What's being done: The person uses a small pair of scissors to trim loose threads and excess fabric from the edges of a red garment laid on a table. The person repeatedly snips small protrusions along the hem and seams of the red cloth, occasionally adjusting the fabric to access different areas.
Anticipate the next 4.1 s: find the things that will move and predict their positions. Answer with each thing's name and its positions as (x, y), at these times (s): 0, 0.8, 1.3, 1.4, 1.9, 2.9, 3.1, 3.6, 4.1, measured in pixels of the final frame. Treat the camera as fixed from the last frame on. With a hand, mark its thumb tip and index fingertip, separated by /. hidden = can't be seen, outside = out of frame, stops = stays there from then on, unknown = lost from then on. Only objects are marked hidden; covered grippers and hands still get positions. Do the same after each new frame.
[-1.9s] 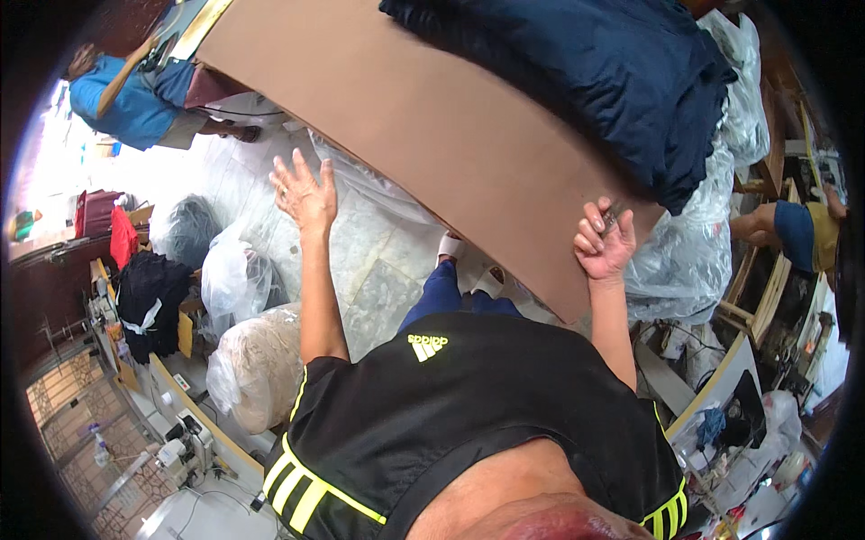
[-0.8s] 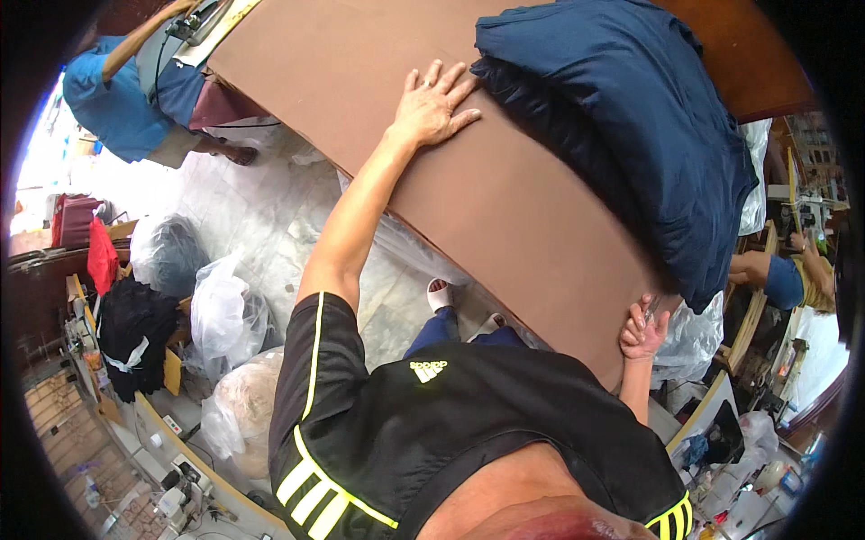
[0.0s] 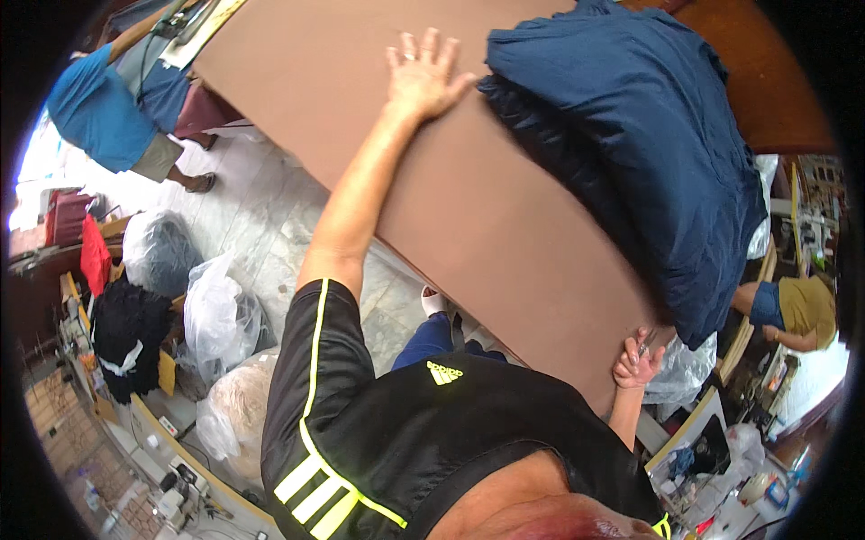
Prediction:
small metal thread scissors: (646, 340) (639, 341) (644, 339) (637, 331) (402, 313) (256, 197) (182, 193) (109, 208) (138, 173)
left hand: (468, 81)/(452, 42) (523, 221)/(513, 171) (554, 349)/(564, 325) (539, 341)/(550, 310) (351, 361)/(343, 349) (258, 346)/(262, 346) (245, 314)/(250, 314) (166, 285)/(168, 285) (172, 274)/(177, 275)
right hand: (663, 348)/(642, 329) (661, 341)/(639, 325) (668, 334)/(646, 324) (662, 328)/(639, 320) (400, 304)/(394, 311) (251, 214)/(259, 210) (183, 202)/(190, 198) (109, 215)/(112, 213) (137, 180)/(143, 177)

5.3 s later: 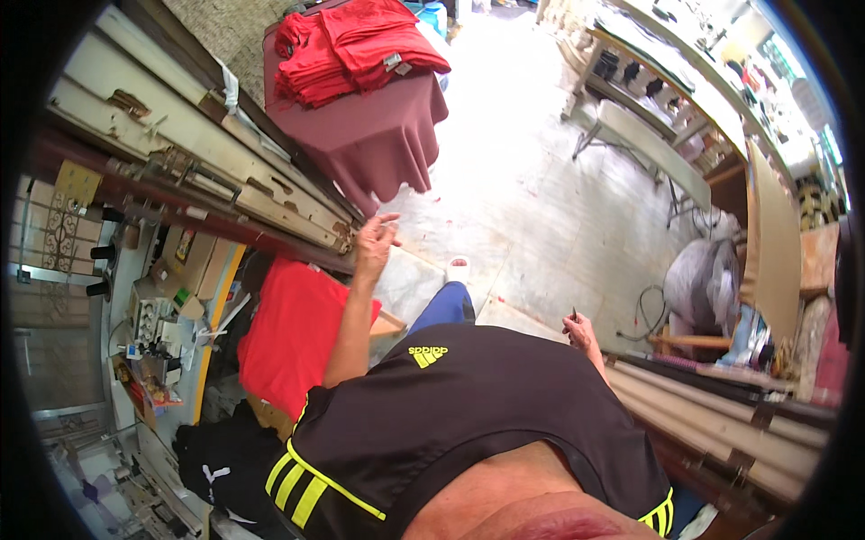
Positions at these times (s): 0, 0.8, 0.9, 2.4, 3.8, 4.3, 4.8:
small metal thread scissors: (574, 316) (566, 113) (561, 101) (378, 15) (342, 16) (345, 13) (336, 4)
left hand: (397, 222)/(400, 215) (401, 35)/(395, 33) (402, 36)/(396, 35) (375, 38)/(374, 43) (349, 25)/(335, 25) (346, 25)/(333, 24) (328, 22)/(324, 22)
right hand: (563, 321)/(564, 323) (561, 116)/(563, 122) (553, 106)/(556, 111) (381, 19)/(381, 24) (346, 15)/(342, 13) (347, 11)/(342, 13) (341, 5)/(338, 11)

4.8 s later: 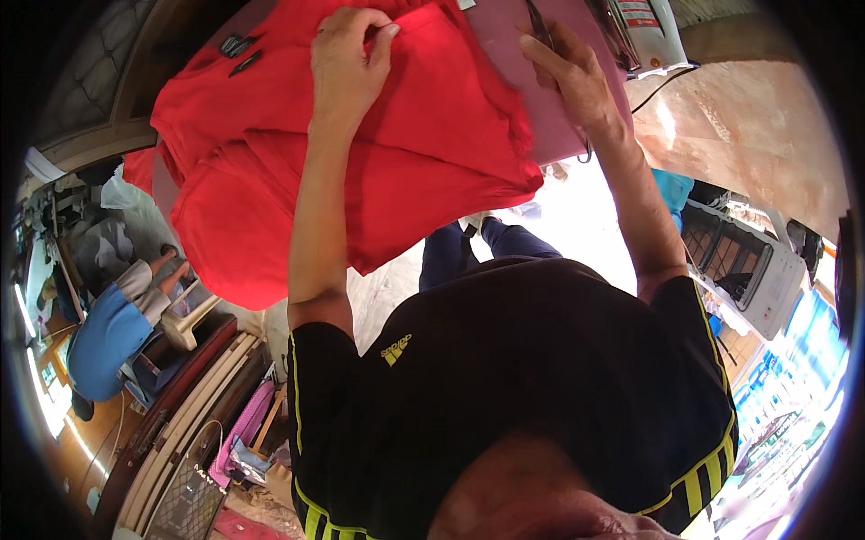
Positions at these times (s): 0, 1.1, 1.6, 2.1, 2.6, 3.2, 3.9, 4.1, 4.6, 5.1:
small metal thread scissors: (539, 27) (404, 174) (372, 157) (347, 136) (359, 150) (353, 166) (410, 132) (434, 161) (419, 146) (391, 161)
red garment: (362, 101) (305, 172) (307, 173) (295, 182) (306, 166) (302, 175) (301, 183) (309, 182) (317, 190) (311, 202)
left hand: (392, 30)/(384, 22) (348, 185)/(333, 166) (328, 192)/(324, 189) (354, 173)/(329, 162) (330, 178)/(325, 179) (325, 184)/(324, 182) (356, 205)/(344, 197) (369, 225)/(367, 215) (376, 189)/(371, 183) (314, 214)/(321, 210)
right hand: (525, 41)/(515, 35) (410, 176)/(391, 173) (379, 170)/(369, 153) (356, 140)/(352, 131) (363, 157)/(356, 144) (363, 163)/(356, 153) (408, 123)/(387, 126) (443, 146)/(419, 150) (412, 159)/(394, 152) (394, 177)/(383, 155)

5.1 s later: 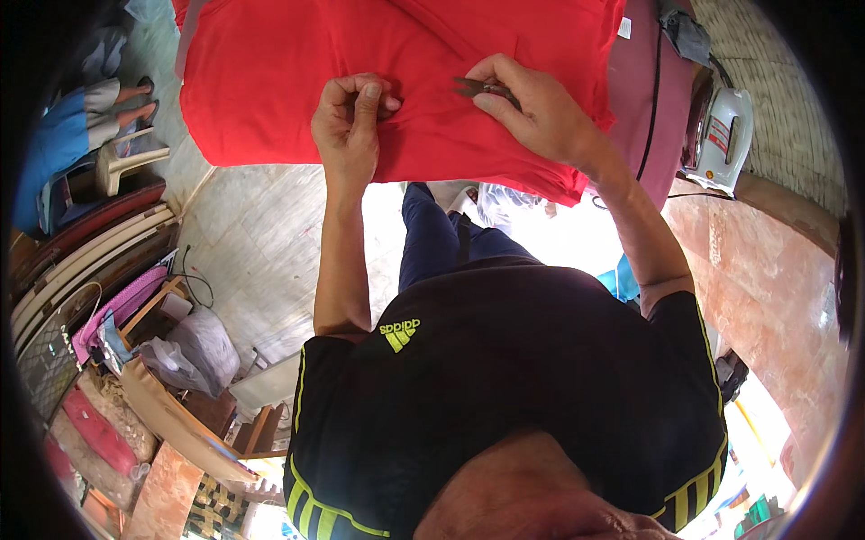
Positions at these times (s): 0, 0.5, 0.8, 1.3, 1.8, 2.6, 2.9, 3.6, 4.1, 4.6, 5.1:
small metal thread scissors: (482, 89) (463, 92) (437, 97) (420, 82) (505, 49) (452, 74) (495, 52) (413, 79) (492, 173) (612, 128) (593, 63)
red garment: (412, 57) (406, 57) (402, 55) (391, 61) (418, 39) (410, 44) (403, 47) (423, 37) (486, 31) (484, 40) (481, 26)
left hand: (369, 84)/(377, 86) (378, 82)/(381, 82) (371, 85)/(375, 82) (355, 100)/(361, 94) (455, 102)/(443, 65) (400, 66)/(417, 46) (401, 68)/(417, 47) (396, 70)/(410, 53) (488, 70)/(499, 52) (503, 22)/(506, 19) (543, 51)/(544, 30)
right hand: (476, 104)/(477, 80) (472, 100)/(454, 84) (445, 107)/(442, 88) (440, 88)/(435, 72) (495, 54)/(481, 32) (425, 84)/(422, 57) (465, 56)/(467, 40) (430, 89)/(423, 67) (488, 159)/(480, 143) (586, 112)/(586, 103) (580, 64)/(590, 52)

